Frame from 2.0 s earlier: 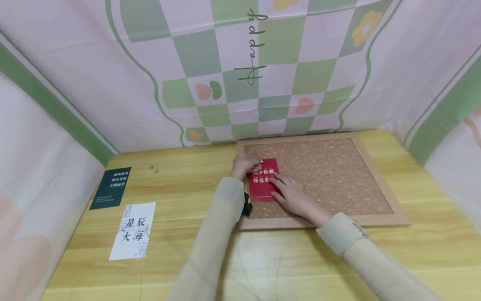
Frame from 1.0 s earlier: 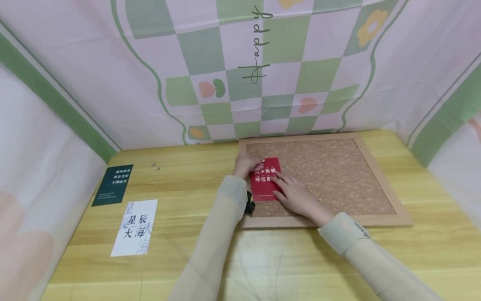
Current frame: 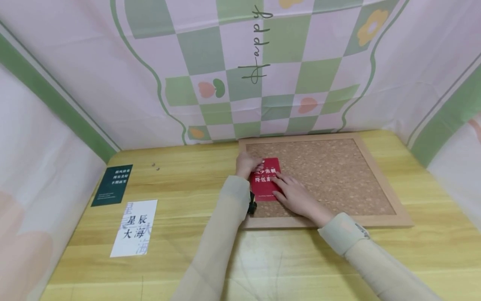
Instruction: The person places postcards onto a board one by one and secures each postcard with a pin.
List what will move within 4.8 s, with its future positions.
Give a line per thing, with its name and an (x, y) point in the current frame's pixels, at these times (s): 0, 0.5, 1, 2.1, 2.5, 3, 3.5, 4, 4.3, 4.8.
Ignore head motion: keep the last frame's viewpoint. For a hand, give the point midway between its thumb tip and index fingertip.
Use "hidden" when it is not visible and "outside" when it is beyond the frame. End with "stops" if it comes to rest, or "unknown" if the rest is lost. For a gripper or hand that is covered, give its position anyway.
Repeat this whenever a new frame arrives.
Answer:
left hand: (271, 159) (272, 160) (272, 160) (271, 158) (271, 157) (270, 156) (281, 154) (280, 157) (278, 160) (265, 161)

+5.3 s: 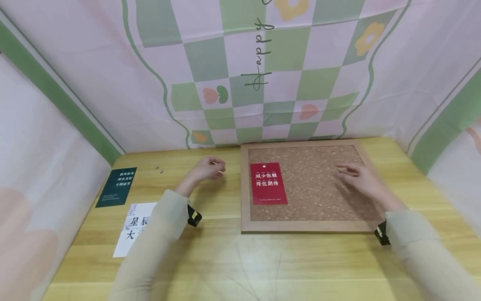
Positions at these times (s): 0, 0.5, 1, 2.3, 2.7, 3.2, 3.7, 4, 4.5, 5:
left hand: (234, 165) (200, 170) (169, 177) (137, 202) (138, 203) (139, 206) (144, 208) stops
right hand: (347, 169) (368, 169) (376, 176) (382, 175) stops

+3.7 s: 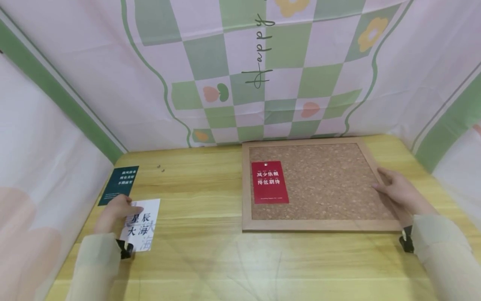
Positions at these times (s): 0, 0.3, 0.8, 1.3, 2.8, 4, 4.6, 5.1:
white postcard with black characters: (139, 225) (139, 224) (138, 226) (139, 225) (171, 187) (231, 159) (252, 159) (275, 167)
left hand: (145, 206) (146, 207) (144, 210) (146, 206) (175, 165) (227, 147) (249, 149) (270, 156)

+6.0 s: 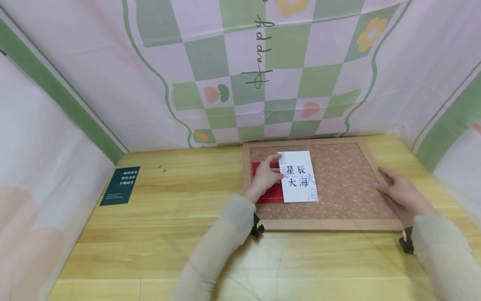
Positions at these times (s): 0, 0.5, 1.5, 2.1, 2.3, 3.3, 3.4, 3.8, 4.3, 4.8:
white postcard with black characters: (298, 176) (302, 178) (305, 181) stops
left hand: (293, 165) (297, 169) (304, 175) (306, 176) (307, 177) (307, 178) (307, 176) (297, 168) (267, 151) (225, 144)
right hand: (387, 172) (387, 173) (386, 172) (387, 172) (386, 173) (378, 173) (370, 172) (331, 178) (318, 187) (316, 187)

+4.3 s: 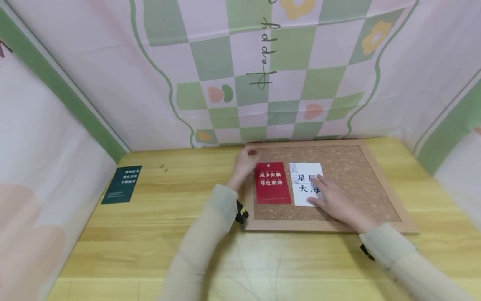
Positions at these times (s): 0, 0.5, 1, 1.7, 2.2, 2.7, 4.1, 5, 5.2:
left hand: (269, 152) (228, 145) (202, 150) (169, 156) (172, 165) (174, 167) stops

